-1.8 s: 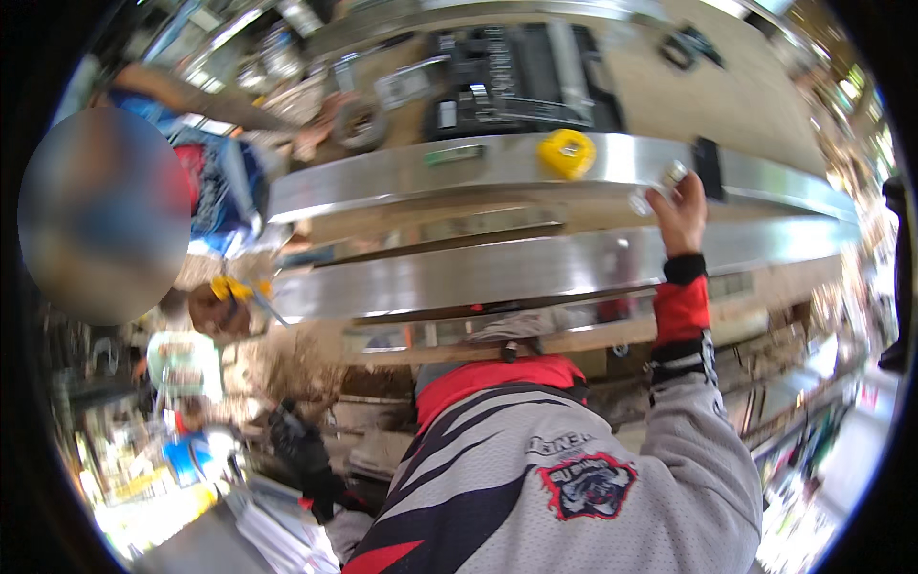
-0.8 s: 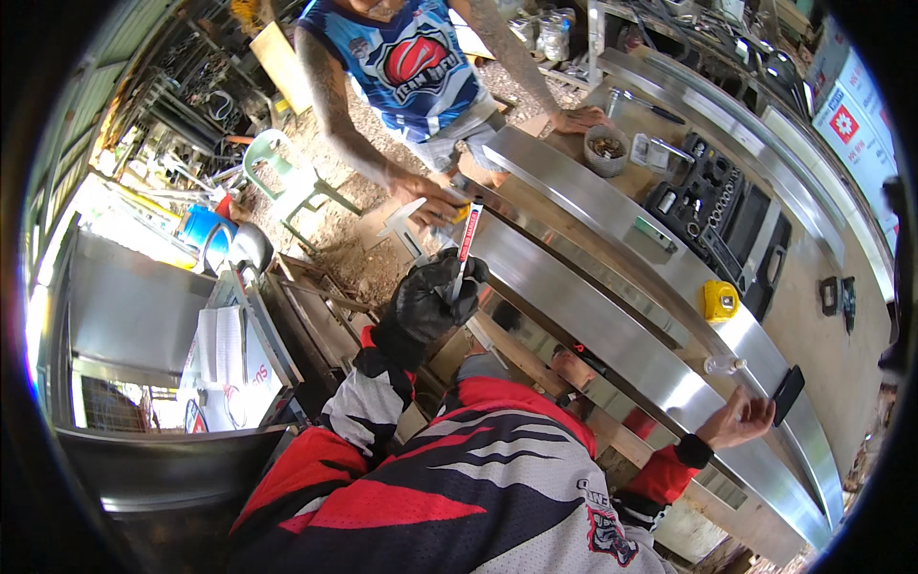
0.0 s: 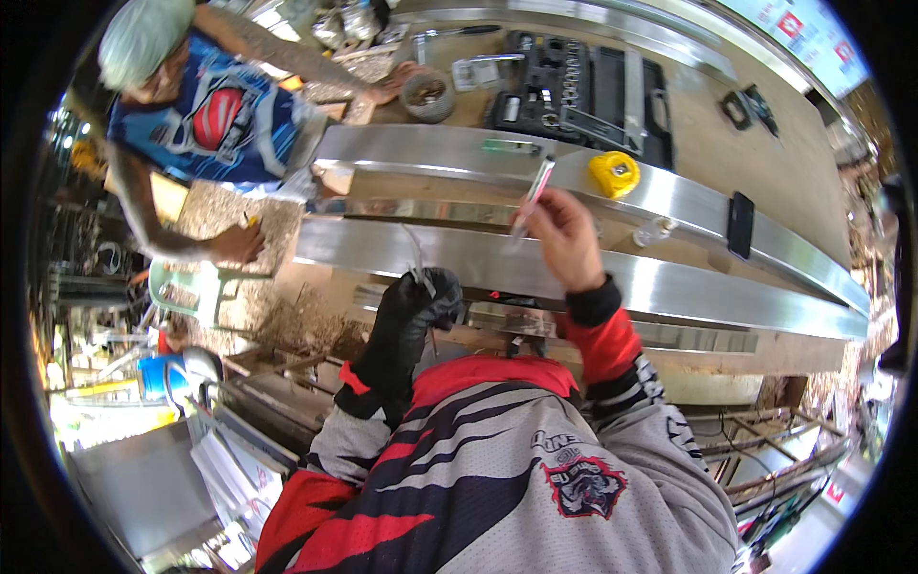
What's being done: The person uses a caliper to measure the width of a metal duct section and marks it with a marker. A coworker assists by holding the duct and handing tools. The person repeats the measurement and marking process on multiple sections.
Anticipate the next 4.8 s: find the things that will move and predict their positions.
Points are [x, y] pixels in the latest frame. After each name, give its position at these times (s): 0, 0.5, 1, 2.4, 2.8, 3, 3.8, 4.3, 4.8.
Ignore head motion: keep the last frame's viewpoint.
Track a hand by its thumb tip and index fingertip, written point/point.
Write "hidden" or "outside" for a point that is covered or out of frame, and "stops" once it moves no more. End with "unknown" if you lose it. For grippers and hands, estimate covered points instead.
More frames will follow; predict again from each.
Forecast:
steel vernier caliper: [420, 270] [364, 287] [333, 303] [319, 263] [321, 264] [323, 267] [260, 211] [297, 169] [364, 279]
white marker pen: [534, 194] [523, 189] [515, 190] hidden hidden hidden [516, 201] stops
left hand: [452, 290]/[454, 279] [369, 301]/[376, 294] [335, 315]/[340, 312] [307, 278]/[309, 278] [310, 280]/[308, 277] [312, 281]/[309, 278] [250, 224]/[251, 200] [291, 210]/[301, 184] [366, 305]/[370, 291]
right hand: [522, 211]/[520, 209] [546, 195]/[549, 187] [547, 196]/[552, 184] [344, 223]/[334, 196] [344, 227]/[334, 199] [342, 227]/[336, 203] [288, 267]/[292, 240] [326, 239]/[327, 222] [503, 351]/[500, 322]

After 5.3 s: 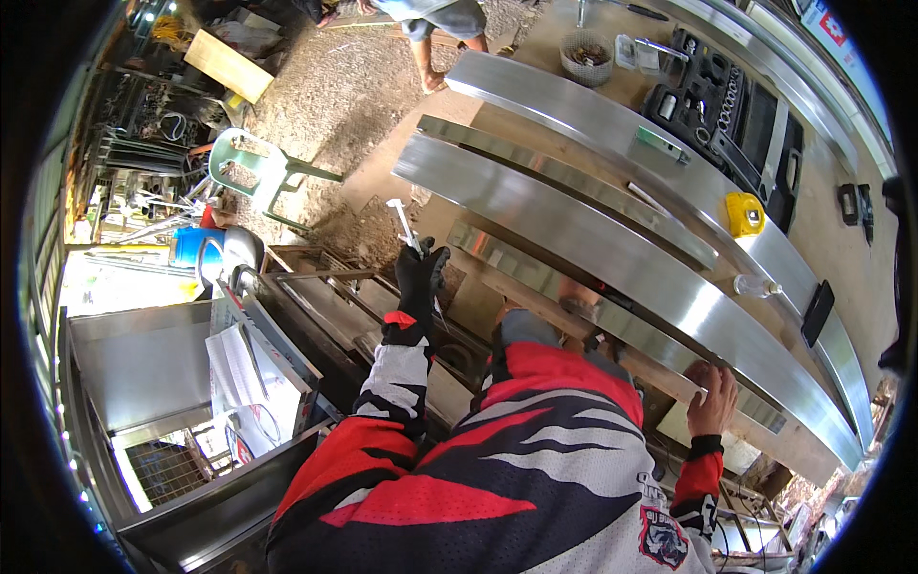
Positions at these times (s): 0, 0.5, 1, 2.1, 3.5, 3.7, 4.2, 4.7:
steel vernier caliper: [409, 234] [475, 252] [561, 287] [578, 279] [583, 282] stops
white marker pen: [647, 198] [647, 198] [647, 198] [642, 189] [676, 206] [675, 198] [653, 194] [655, 202]
translucent marker cap: hidden [675, 222] hidden hidden [666, 194] [665, 190] [650, 189] [647, 196]
left hand: [442, 247]/[432, 243] [479, 271]/[483, 264] [551, 309]/[556, 306] [570, 290]/[569, 298] [575, 291]/[569, 301] [577, 292]/[568, 302] [577, 291]/[569, 301] [582, 292]/[580, 303]
right hand: [703, 396]/[715, 366] [696, 379]/[711, 349] [684, 237]/[676, 224] [654, 211]/[661, 208] [681, 232]/[682, 212] [673, 211]/[678, 195] [653, 202]/[661, 200] [652, 212]/[659, 208]

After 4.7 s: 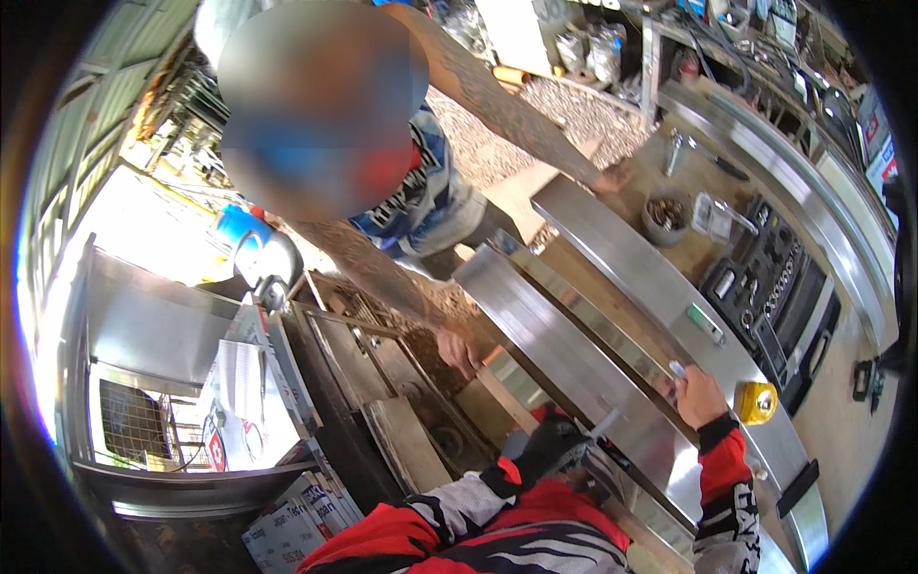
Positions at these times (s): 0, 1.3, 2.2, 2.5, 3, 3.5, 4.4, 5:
steel vernier caliper: [595, 433] [597, 429] [590, 432] [591, 431] [591, 432] [592, 433] [491, 407] [516, 381]
white marker pen: [681, 375] hidden [665, 413] [657, 415] [655, 411] [654, 410] [672, 543] [688, 557]
left hand: [588, 440]/[583, 448] [584, 433]/[579, 438] [579, 440]/[575, 449] [580, 442]/[576, 450] [580, 442]/[576, 451] [581, 443]/[576, 452] [502, 417]/[496, 413] [527, 407]/[515, 400]
right hand: [675, 381]/[684, 377] [686, 396]/[705, 383] [642, 416]/[644, 405] [635, 416]/[642, 407] [634, 413]/[639, 406] [633, 413]/[637, 407] [663, 536]/[674, 533] [676, 551]/[696, 543]

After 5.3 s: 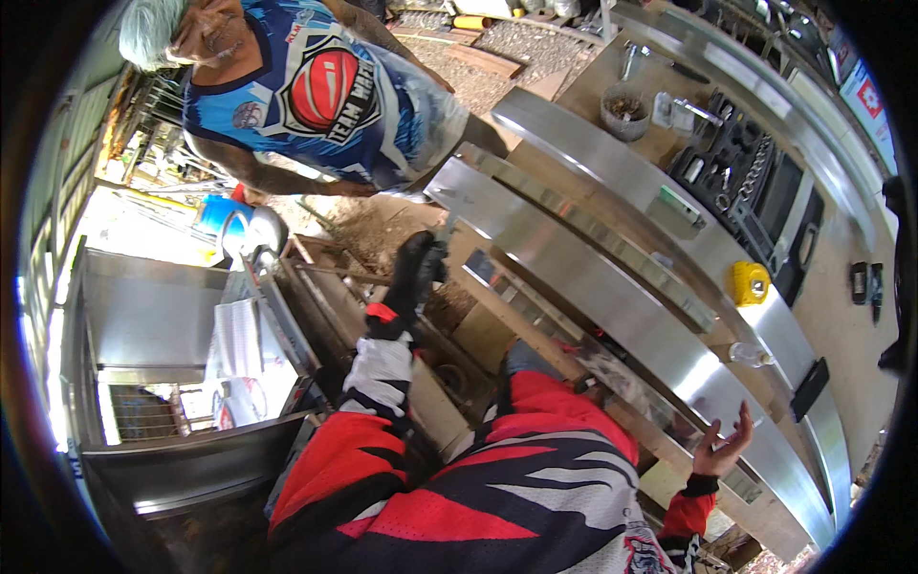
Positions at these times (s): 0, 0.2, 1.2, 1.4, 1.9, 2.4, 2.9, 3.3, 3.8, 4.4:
steel vernier caliper: [446, 230] [438, 227] [473, 234] [473, 236] [470, 236] [471, 237] [474, 236] [409, 238] [458, 246] [420, 264]
white marker pen: [726, 438] [733, 384] [527, 204] [518, 197] [512, 197] [507, 195] [523, 194] [691, 453] [656, 398] [605, 329]
left hand: [443, 249]/[445, 252] [431, 238]/[433, 245] [461, 246]/[463, 250] [461, 249]/[462, 253] [459, 248]/[459, 254] [461, 250]/[461, 254] [459, 252]/[457, 255] [434, 263]/[434, 265] [475, 259]/[479, 238] [443, 277]/[446, 272]
right hand: [720, 422]/[745, 411] [713, 374]/[739, 360] [511, 201]/[520, 180] [503, 194]/[509, 183] [496, 201]/[498, 198] [491, 198]/[494, 196] [516, 196]/[517, 192] [693, 441]/[707, 428] [636, 402]/[648, 381] [593, 339]/[599, 314]

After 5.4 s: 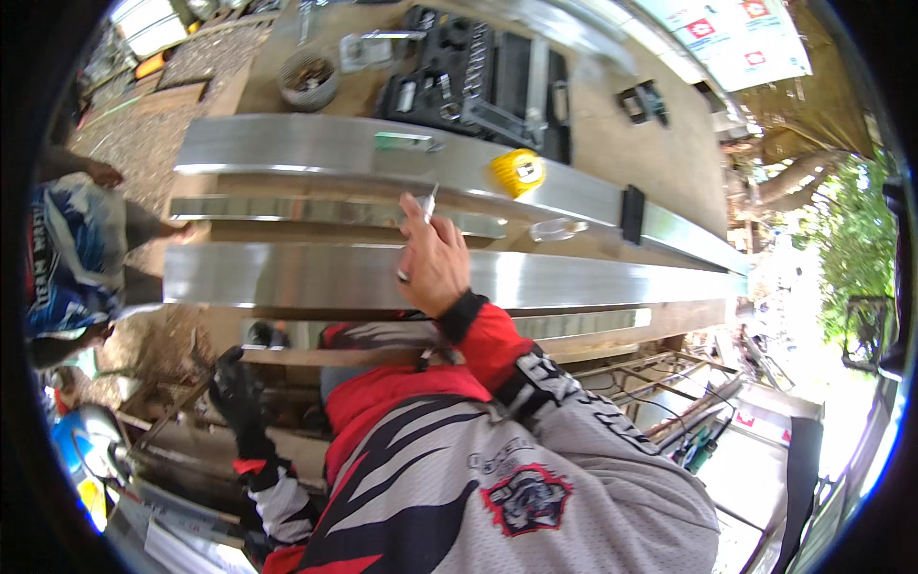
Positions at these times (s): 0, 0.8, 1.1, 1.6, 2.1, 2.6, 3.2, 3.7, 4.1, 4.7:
steel vernier caliper: hidden [232, 336] [215, 318] [185, 313] [154, 307] [123, 301] [152, 305] [157, 310] [157, 319] [156, 320]
white marker pen: [422, 227] [570, 352] [597, 335] [608, 335] [622, 336] [587, 315] hidden hidden hidden hidden
narrow mirror-finish steel tube: [445, 333] [445, 333] [445, 333] [431, 353] [425, 363] [375, 300] [359, 301] [342, 303] [341, 306] [347, 312]
left hand: [241, 367]/[235, 352] [255, 353]/[240, 333] [247, 340]/[238, 326] [234, 370]/[233, 377] [153, 371]/[149, 360] [160, 306]/[149, 285] [183, 312]/[164, 291] [184, 309]/[164, 292] [186, 314]/[165, 296] [186, 318]/[164, 298]
right hand: [409, 264]/[408, 204] [553, 355]/[568, 333] [571, 338]/[593, 326] [603, 327]/[611, 300] [609, 343]/[617, 313] [571, 317]/[582, 294] [577, 315]/[586, 287] [585, 314]/[593, 289] stops

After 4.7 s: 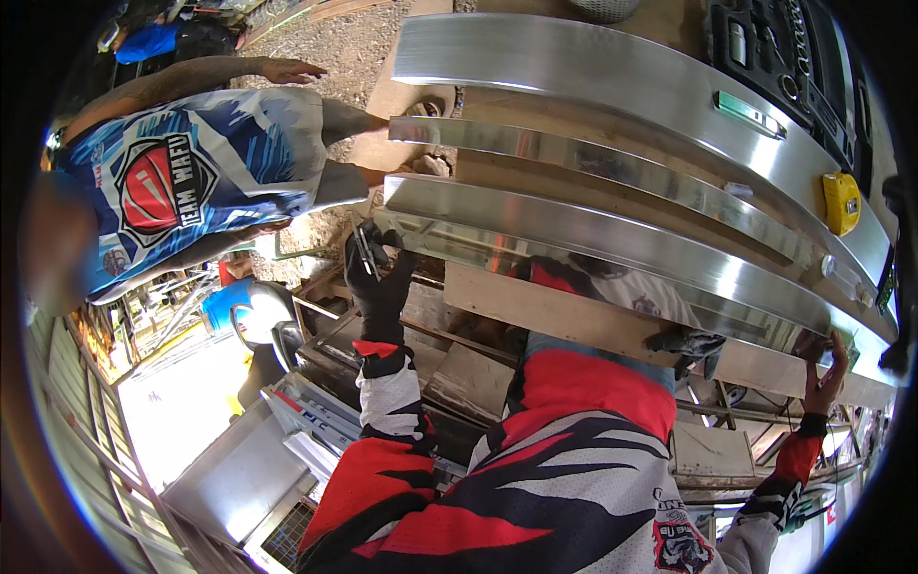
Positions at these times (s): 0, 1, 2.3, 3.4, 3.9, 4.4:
steel vernier caliper: [366, 253] [356, 255] [350, 273] hidden hidden hidden
white marker pen: hidden [828, 371] hidden [821, 403] [811, 406] [815, 418]
narrow mirror-finish steel tube: [624, 288] [645, 299] [638, 270] [679, 286] [665, 325] [665, 325]
left hand: [409, 250]/[379, 228] [396, 253]/[365, 228] [388, 270]/[351, 251] [594, 341]/[589, 344] [611, 340]/[608, 340] [602, 347]/[600, 346]
right hand: [817, 360]/[838, 339] [810, 362]/[834, 340] [811, 375]/[842, 375] [788, 395]/[819, 392] [801, 394]/[809, 395] [810, 406]/[808, 407]

